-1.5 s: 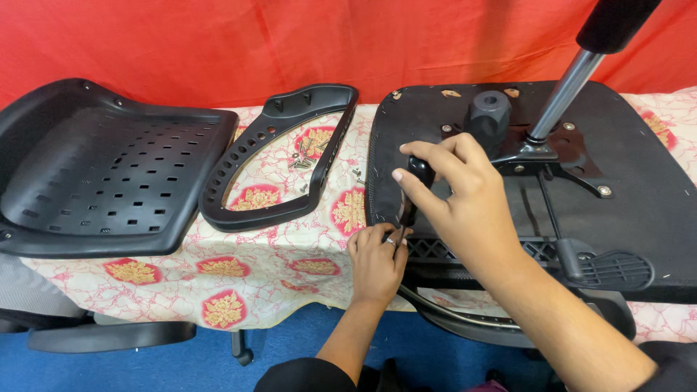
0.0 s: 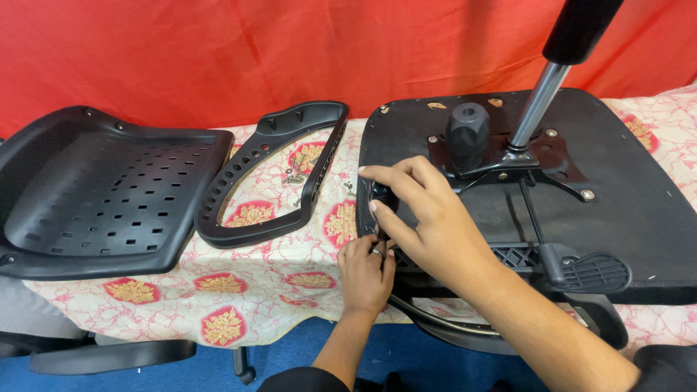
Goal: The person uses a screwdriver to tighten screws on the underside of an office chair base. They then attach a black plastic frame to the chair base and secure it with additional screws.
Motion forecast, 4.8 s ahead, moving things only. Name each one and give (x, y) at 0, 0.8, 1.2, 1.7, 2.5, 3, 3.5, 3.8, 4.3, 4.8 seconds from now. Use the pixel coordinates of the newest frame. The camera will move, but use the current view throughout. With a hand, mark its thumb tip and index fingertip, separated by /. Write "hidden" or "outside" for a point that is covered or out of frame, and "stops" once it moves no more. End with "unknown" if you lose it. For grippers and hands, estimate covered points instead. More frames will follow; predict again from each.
black-handled screwdriver: (382, 216) (384, 214) (385, 213) (384, 214) (372, 222) (444, 197) (476, 200) (480, 196) (505, 189) (507, 194)
left hand: (390, 253)/(385, 247) (388, 253)/(391, 242) (389, 252)/(391, 243) (390, 253)/(391, 244) (395, 252)/(386, 249) (407, 252)/(400, 239) (431, 255)/(418, 230) (430, 251)/(412, 226) (463, 253)/(450, 227) (457, 240)/(460, 237)
right hand: (377, 210)/(368, 177) (371, 209)/(372, 171) (377, 206)/(376, 170) (377, 211)/(376, 173) (362, 232)/(359, 183) (446, 183)/(457, 138) (481, 182)/(494, 140) (487, 175)/(503, 140) (512, 168)/(531, 134) (507, 175)/(524, 132)

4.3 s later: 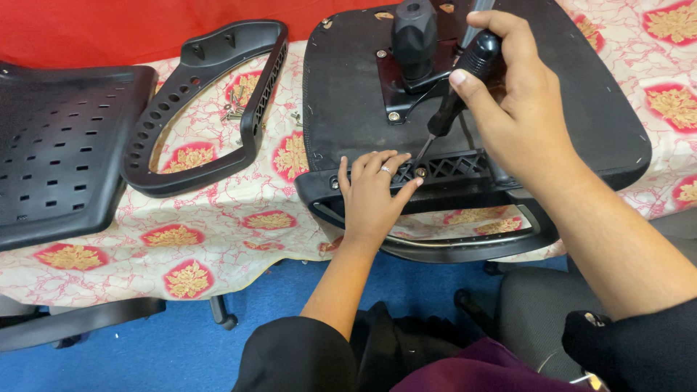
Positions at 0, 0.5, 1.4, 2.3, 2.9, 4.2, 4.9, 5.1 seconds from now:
black-handled screwdriver: (453, 101) (455, 106) (436, 115) (429, 117) (426, 125) (440, 130) (437, 131) (444, 119)
left hand: (419, 183)/(405, 158) (413, 171)/(416, 168) (432, 195)/(411, 154) (444, 202)/(415, 169) (445, 201)/(416, 167) (444, 204)/(416, 171) (433, 184)/(422, 173) (429, 183)/(416, 183)
right hand: (460, 76)/(478, 30) (454, 84)/(470, 28) (432, 99)/(435, 39) (430, 93)/(417, 49) (440, 105)/(414, 65) (437, 113)/(440, 65) (432, 111)/(431, 71) (463, 105)/(446, 56)

